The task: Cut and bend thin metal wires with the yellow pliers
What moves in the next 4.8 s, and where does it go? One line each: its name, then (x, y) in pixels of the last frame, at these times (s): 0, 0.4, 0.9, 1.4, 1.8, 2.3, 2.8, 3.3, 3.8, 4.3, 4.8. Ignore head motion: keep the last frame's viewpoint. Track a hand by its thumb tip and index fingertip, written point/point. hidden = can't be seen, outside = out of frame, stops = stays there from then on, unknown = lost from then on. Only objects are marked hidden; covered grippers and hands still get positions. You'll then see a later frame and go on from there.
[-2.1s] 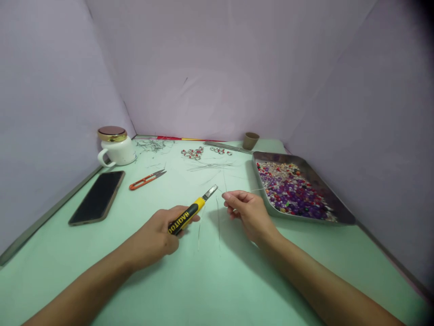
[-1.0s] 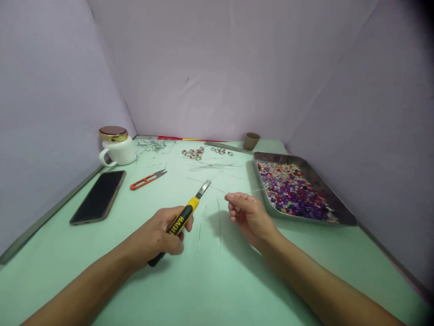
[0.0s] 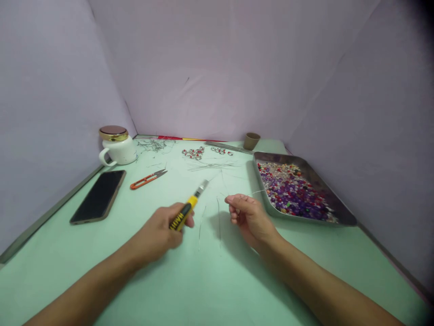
yellow and black pliers: (186, 209) (176, 203) (193, 218) (180, 205) (166, 196) (188, 216) (154, 186) (173, 201) (173, 201) (170, 199) (164, 196)
left hand: (172, 236)/(187, 225) (165, 232)/(187, 212) (175, 250)/(200, 232) (166, 231)/(181, 220) (156, 222)/(175, 203) (173, 245)/(195, 230) (151, 208)/(159, 199) (160, 228)/(184, 207) (161, 227)/(185, 208) (160, 225)/(174, 215) (154, 220)/(165, 210)

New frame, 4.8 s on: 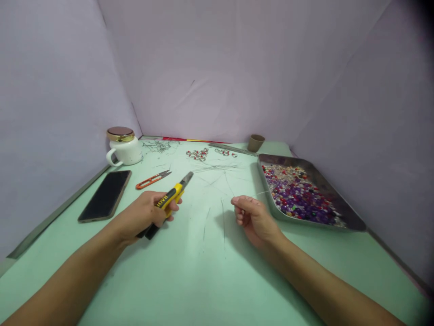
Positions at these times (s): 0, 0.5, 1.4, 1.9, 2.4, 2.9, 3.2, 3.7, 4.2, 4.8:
yellow and black pliers: (170, 197) (167, 198) (164, 207) (164, 207) (164, 207) (164, 207) (164, 207) (164, 207) (168, 204) (168, 201)
branched twisted wire bundle: (233, 198) (227, 209) (216, 224) (208, 231) (196, 217) (201, 220) (205, 223) (208, 226) (211, 227) (211, 227)
thin straight metal wire: (224, 225) (224, 225) (224, 225) (224, 225) (224, 225) (242, 223) (241, 217) (241, 208) (242, 211) (237, 201)
thin straight metal wire: (204, 230) (204, 230) (204, 230) (204, 230) (204, 230) (224, 214) stops
left hand: (160, 219)/(170, 210) (165, 209)/(163, 209) (207, 248)/(208, 256) (211, 237)/(207, 247) (198, 221)/(197, 233) (205, 226)/(203, 236) (205, 225)/(204, 236) (205, 241)/(211, 229) (162, 210)/(163, 206) (160, 215)/(165, 209)
right hand: (232, 200)/(236, 205) (229, 211)/(232, 216) (220, 231)/(221, 233) (211, 221)/(212, 226) (226, 224)/(215, 218) (241, 219)/(221, 215) (245, 205)/(242, 210) (256, 219)/(252, 221) (253, 219)/(251, 220) (240, 206)/(241, 208)

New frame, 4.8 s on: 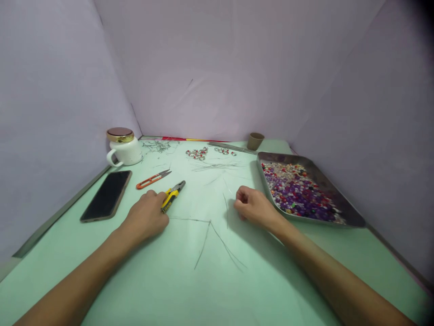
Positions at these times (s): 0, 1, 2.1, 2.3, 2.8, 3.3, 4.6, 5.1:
yellow and black pliers: (168, 200) (189, 211) (184, 208) (191, 215) (198, 221) stops
thin straight metal wire: (236, 199) (228, 202) (223, 198) (224, 200) stops
left hand: (160, 213)/(165, 208) (181, 236)/(193, 226) (176, 235)/(186, 226) (180, 242)/(190, 233) (181, 252)/(198, 237) (180, 252)/(199, 239) (179, 248)/(198, 238) (177, 247)/(208, 227)
right hand: (239, 204)/(240, 206) (230, 207)/(235, 209) (234, 192)/(222, 204) (227, 201)/(222, 205) (222, 204)/(225, 208) stops

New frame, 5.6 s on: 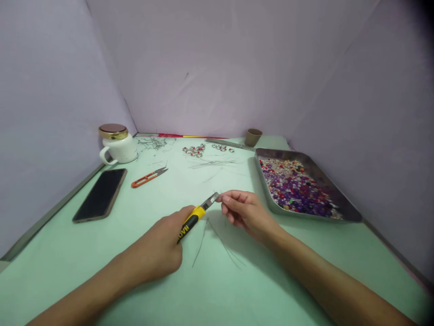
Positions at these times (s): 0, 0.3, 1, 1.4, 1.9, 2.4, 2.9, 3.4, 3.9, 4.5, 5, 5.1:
yellow and black pliers: (193, 219) (173, 201) (165, 193) (165, 193) (168, 194) (178, 203) (187, 213) (188, 214) (188, 216) (186, 211) (178, 204) (177, 203)
branched twisted wire bundle: (207, 223) (207, 223) (204, 225) (232, 236) (231, 239) (256, 237) stops
thin straight metal wire: (220, 197) (237, 202) hidden hidden hidden hidden hidden hidden hidden hidden hidden hidden
thin straight metal wire: hidden (222, 204) (222, 204) (222, 204) (222, 204) (229, 196) (218, 199) (218, 195) (218, 196) (223, 200) (223, 192) (221, 187)
left hand: (174, 243)/(200, 215) (160, 227)/(174, 217) (157, 219)/(167, 209) (156, 220)/(167, 209) (160, 219)/(171, 209) (165, 231)/(178, 221) (175, 236)/(187, 229) (175, 244)/(188, 234) (174, 245)/(189, 234) (173, 234)/(189, 224) (165, 226)/(177, 217) (164, 226)/(176, 216)
right hand: (221, 197)/(218, 202) (235, 184)/(227, 189) (214, 240)/(203, 234) (246, 223)/(230, 236) (222, 234)/(214, 219) (234, 195)/(231, 201) (222, 199)/(219, 203) (222, 201)/(216, 197) (221, 201)/(215, 197) (229, 189)/(218, 197) (239, 181)/(226, 193) (237, 181)/(225, 194)

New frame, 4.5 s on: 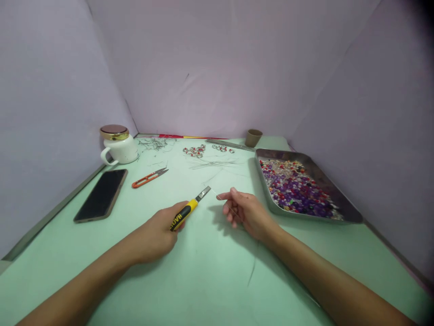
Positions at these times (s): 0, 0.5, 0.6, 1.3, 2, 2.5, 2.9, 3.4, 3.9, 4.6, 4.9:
yellow and black pliers: (186, 211) (178, 203) (177, 203) (184, 211) (181, 206) (175, 206) (175, 205) (177, 205) (176, 207) stops
thin straight metal wire: (222, 199) (224, 193) (222, 189) (229, 205) (225, 209) (230, 211) (228, 213) (219, 207) (214, 202) stops
left hand: (173, 234)/(189, 223) (165, 226)/(176, 216) (163, 225)/(176, 216) (170, 231)/(191, 215) (169, 231)/(178, 223) (166, 232)/(177, 221) (167, 231)/(177, 219) (169, 232)/(178, 221) (169, 235)/(178, 222) (169, 236)/(180, 225) (168, 236)/(179, 226)
right hand: (229, 188)/(218, 197) (239, 181)/(225, 193) (237, 181)/(225, 194) (235, 185)/(222, 198) (233, 188)/(220, 200) (235, 186)/(222, 199) (237, 186)/(223, 203) (224, 198)/(220, 205) (222, 199)/(215, 200) stops

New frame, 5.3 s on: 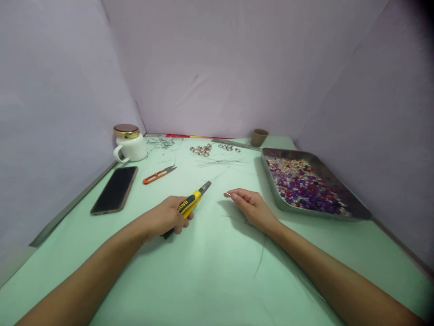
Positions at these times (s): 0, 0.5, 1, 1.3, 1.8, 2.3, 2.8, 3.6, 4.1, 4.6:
yellow and black pliers: (189, 203) (191, 202) (190, 201) (186, 199) (197, 208) (201, 207) (196, 208) (197, 210) (200, 223) (197, 202)
thin straight metal wire: (227, 194) (223, 191) (243, 198) (244, 197) (224, 193) (223, 192) (230, 192) (233, 190) (233, 190) (227, 195)
left hand: (179, 229)/(191, 219) (180, 227)/(191, 219) (179, 224)/(191, 217) (176, 221)/(189, 212) (182, 229)/(197, 226) (182, 228)/(204, 206) (181, 236)/(208, 216) (183, 240)/(209, 217) (182, 251)/(212, 230) (178, 222)/(197, 194)
right hand: (232, 194)/(224, 197) (232, 195)/(225, 197) (253, 178)/(236, 188) (255, 175)/(240, 185) (225, 195)/(225, 200) (224, 193)/(225, 197) (229, 194)/(234, 199) (231, 193)/(236, 197) (232, 193)/(235, 199) (229, 196)/(231, 199)

